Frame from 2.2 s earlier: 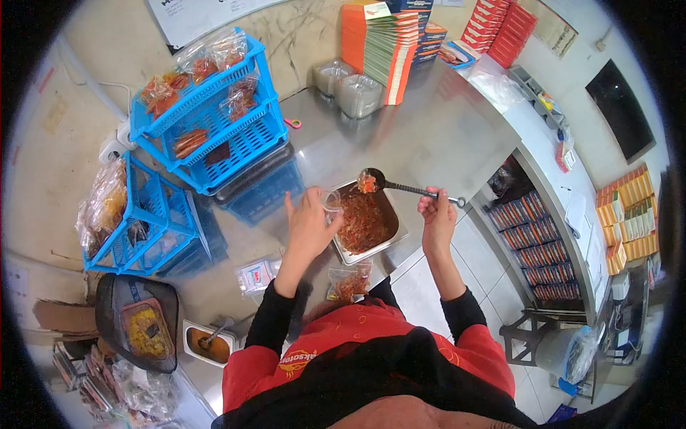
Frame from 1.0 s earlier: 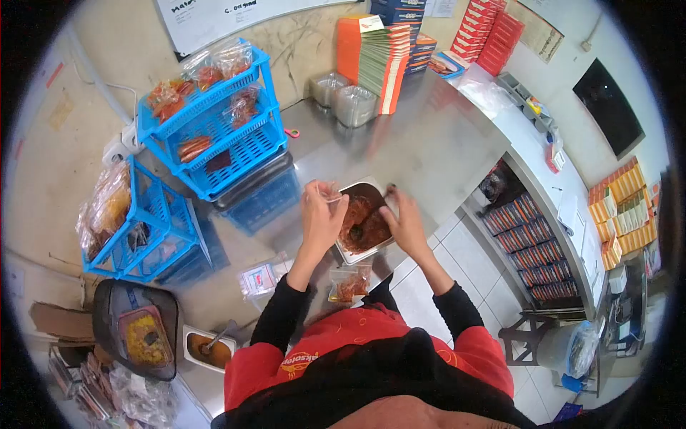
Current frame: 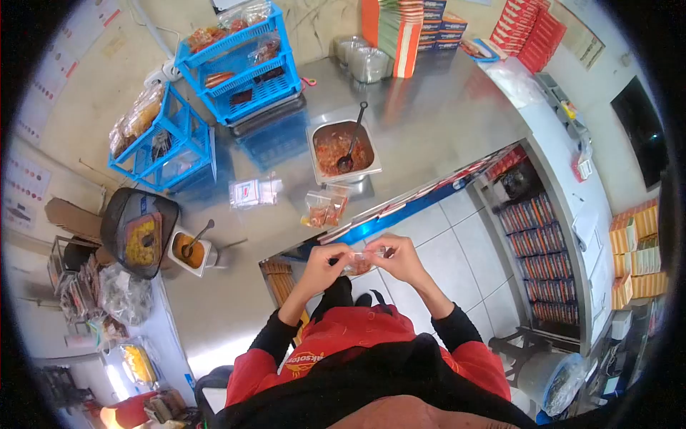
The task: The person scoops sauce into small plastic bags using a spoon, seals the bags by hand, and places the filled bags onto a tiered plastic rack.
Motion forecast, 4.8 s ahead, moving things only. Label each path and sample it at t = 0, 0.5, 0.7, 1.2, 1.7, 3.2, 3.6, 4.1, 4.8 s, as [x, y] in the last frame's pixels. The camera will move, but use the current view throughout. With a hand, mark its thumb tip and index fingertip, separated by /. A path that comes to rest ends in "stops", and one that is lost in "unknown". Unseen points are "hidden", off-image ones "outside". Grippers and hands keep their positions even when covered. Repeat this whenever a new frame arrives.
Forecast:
small clear zip bag: [358, 261] [322, 266] [301, 232] [306, 210] [316, 214] stops
small clear zip bag: hidden hidden hidden hidden hidden [273, 174] [285, 195] [280, 176] [277, 202]
stack of clear zip bags: [269, 190] [269, 190] [269, 190] [264, 187] [289, 161] [287, 169] stops
left hand: [351, 255]/[354, 255] [307, 258]/[311, 260] [283, 221]/[286, 220] [277, 185]/[277, 175] [273, 154]/[274, 155] [272, 164]/[268, 170] [287, 182]/[284, 187] [271, 177]/[267, 178] [285, 197]/[286, 196]
right hand: [366, 256]/[368, 250] [336, 260]/[337, 257] [313, 222]/[315, 223] [293, 206]/[296, 194] [289, 202]/[290, 192] [292, 195]/[289, 199] [292, 188]/[295, 186] [291, 164]/[298, 168] [288, 218]/[275, 212]

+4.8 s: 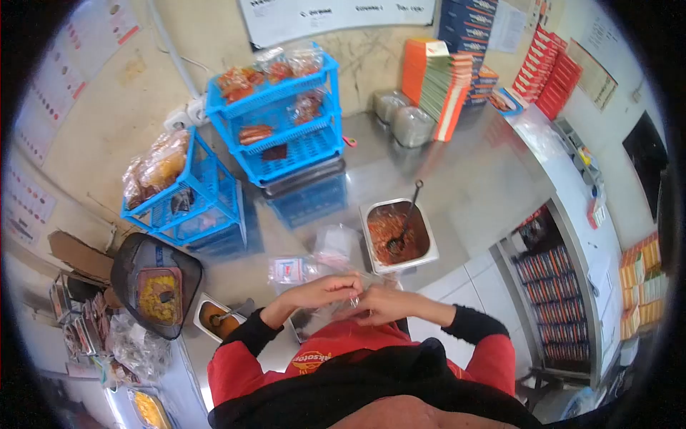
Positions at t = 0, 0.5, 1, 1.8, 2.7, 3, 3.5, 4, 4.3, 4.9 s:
black long-handled spoon: [407, 220] [407, 220] [398, 229] [416, 261] [441, 223] [439, 209] [439, 205] [430, 218] [427, 220] [435, 219]
small clear zip bag: [345, 306] [349, 287] [359, 285] [362, 270] [377, 235] [389, 224] [399, 216] stops
left hand: [354, 301]/[354, 297] [348, 286]/[359, 281] [369, 276]/[371, 269] [367, 263]/[369, 252] [386, 240]/[371, 218] [399, 230]/[384, 207] [409, 218]/[393, 199] stops
right hand: [359, 324]/[344, 317] [430, 180]/[425, 182] [402, 236]/[400, 229] [426, 252]/[412, 258] [467, 218]/[454, 220] [468, 199]/[453, 204] [439, 205]/[435, 202] [425, 227]/[426, 219] [427, 232]/[428, 223] [433, 232]/[435, 220]

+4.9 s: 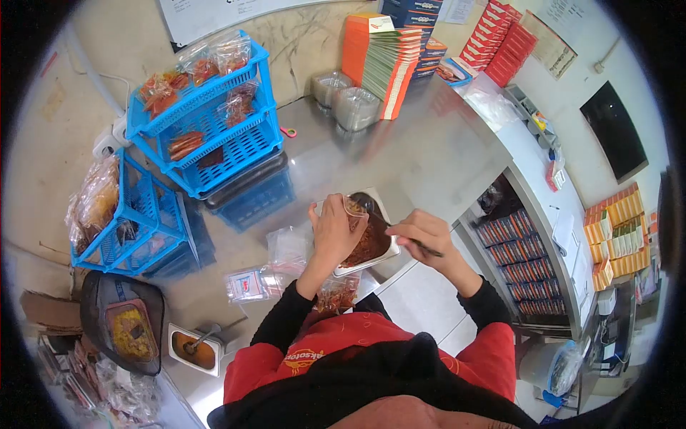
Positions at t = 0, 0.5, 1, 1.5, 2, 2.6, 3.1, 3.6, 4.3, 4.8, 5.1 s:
black long-handled spoon: [394, 228] [398, 226] [407, 220] [360, 212] stops
small clear zip bag: [353, 216] [356, 215] [355, 212] [343, 215] [336, 244] [323, 311] [319, 303] [327, 301] stops
small clear zip bag: hidden hidden hidden hidden hidden hidden hidden [286, 255] [267, 284] [262, 299] [257, 297]
left hand: [362, 217]/[344, 201] [364, 218]/[347, 202] [364, 217]/[344, 201] [360, 221]/[337, 209] [324, 238]/[325, 247] [316, 309]/[316, 311] [272, 374]/[271, 364] [240, 301]/[236, 289] [263, 284]/[260, 274] [264, 307]/[262, 310] [256, 309]/[258, 315]
right hand: [394, 240]/[395, 229] [392, 240]/[391, 232] [405, 233]/[403, 229] [363, 231]/[374, 210] [351, 238]/[349, 237] [333, 311]/[333, 308] [326, 308]/[328, 294] [292, 258]/[294, 256] [278, 282]/[277, 277] [273, 304]/[271, 297] [269, 309]/[266, 302]

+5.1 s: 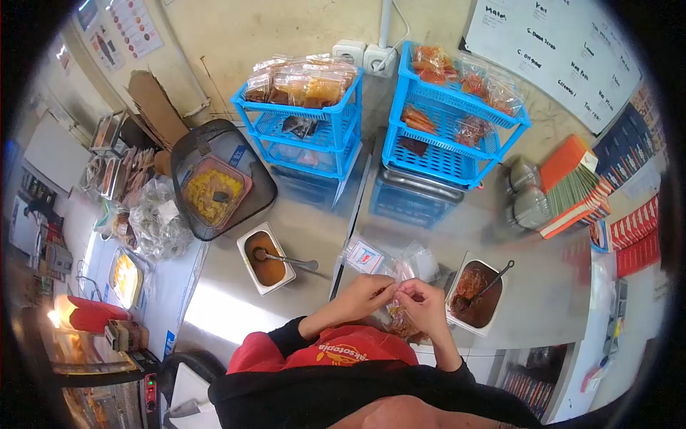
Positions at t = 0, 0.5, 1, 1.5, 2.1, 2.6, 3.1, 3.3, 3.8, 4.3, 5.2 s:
black long-handled spoon: [485, 287] [485, 287] [485, 287] [485, 287] [485, 287] [484, 285] [478, 300] [470, 321] [463, 324] [469, 330] [517, 305]
small clear zip bag: [399, 281] [404, 283] [405, 287] [388, 321] [413, 327] [423, 307] [436, 298] [438, 293] [445, 289] [448, 291] [478, 287]
left hand: [396, 289]/[387, 293] [402, 296]/[397, 298] [399, 289]/[396, 282] [406, 306]/[405, 308] [406, 349]/[415, 323] [429, 309]/[429, 306] [441, 304]/[445, 295] [442, 301]/[446, 290] [448, 298]/[448, 290] [451, 300]/[453, 288] [475, 302]/[485, 275]
right hand: [395, 296]/[398, 289] [403, 297]/[402, 302] [423, 286]/[426, 290] [415, 311]/[413, 303] [408, 346]/[396, 329] [505, 273]/[500, 269] [481, 310]/[483, 303] [476, 328]/[477, 319] [472, 323]/[467, 321] [493, 337]/[482, 331] [541, 306]/[528, 304]

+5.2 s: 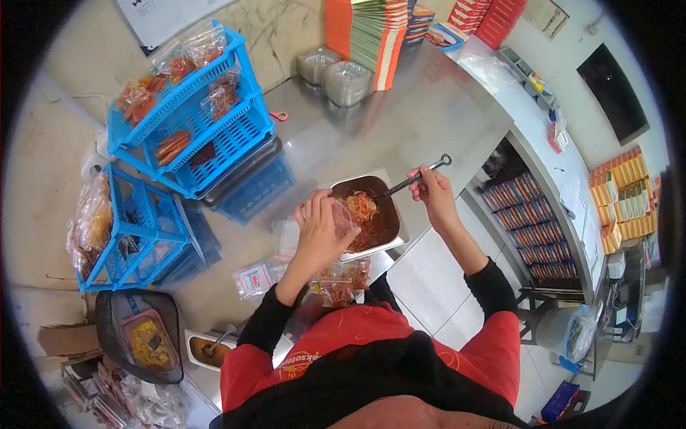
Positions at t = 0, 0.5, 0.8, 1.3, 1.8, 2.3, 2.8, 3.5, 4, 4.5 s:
black long-handled spoon: [402, 186] [400, 199] [398, 213] [404, 217] [408, 212] [401, 224] [421, 195] [376, 202] [376, 202] [364, 217]
small clear zip bag: [341, 218] [357, 204] [356, 201] [356, 198] [357, 202] [356, 201] [356, 194] [346, 197] [350, 223] [319, 248]
left hand: [354, 229]/[336, 202] [370, 209]/[348, 185] [371, 206]/[349, 186] [369, 201]/[346, 183] [372, 202]/[347, 184] [371, 202]/[346, 183] [371, 200]/[346, 183] [362, 199]/[338, 182] [357, 231]/[351, 204] [320, 243]/[323, 224]
right hand: [425, 164]/[410, 175] [395, 205]/[394, 199] [394, 217]/[391, 213] [404, 223]/[401, 216] [409, 215]/[405, 209] [399, 238]/[397, 228] [448, 199]/[431, 193] [394, 206]/[409, 183] [383, 192]/[381, 173] [359, 208]/[360, 206]

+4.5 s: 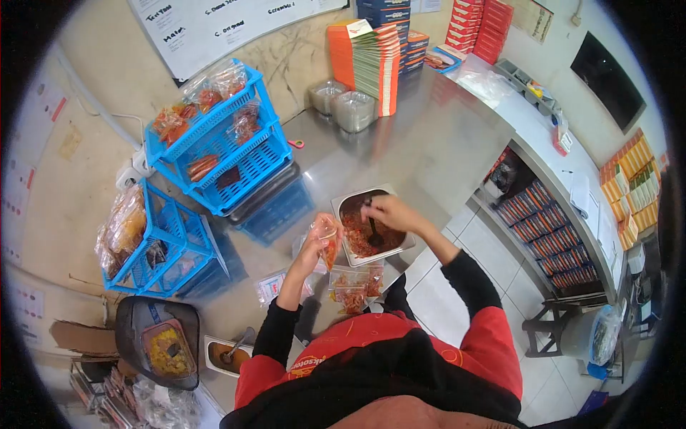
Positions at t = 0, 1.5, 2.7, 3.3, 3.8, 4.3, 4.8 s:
black long-handled spoon: [371, 223] [386, 220] [375, 215] stops
small clear zip bag: [328, 243] [351, 211] [347, 291] [338, 303] stops
small clear zip bag: hidden hidden hidden hidden [313, 251] [322, 305] [375, 335]
left hand: [329, 240]/[332, 225] [359, 215]/[343, 200] [339, 280]/[342, 277] [317, 283]/[318, 279] [302, 252]/[302, 249] [319, 316]/[319, 315] [379, 346]/[374, 349]
right hand: [365, 214]/[367, 214] [401, 204]/[404, 194] [350, 278]/[350, 275] [347, 305]/[355, 304] [337, 289]/[338, 275] [336, 316]/[335, 312] [381, 330]/[386, 328]

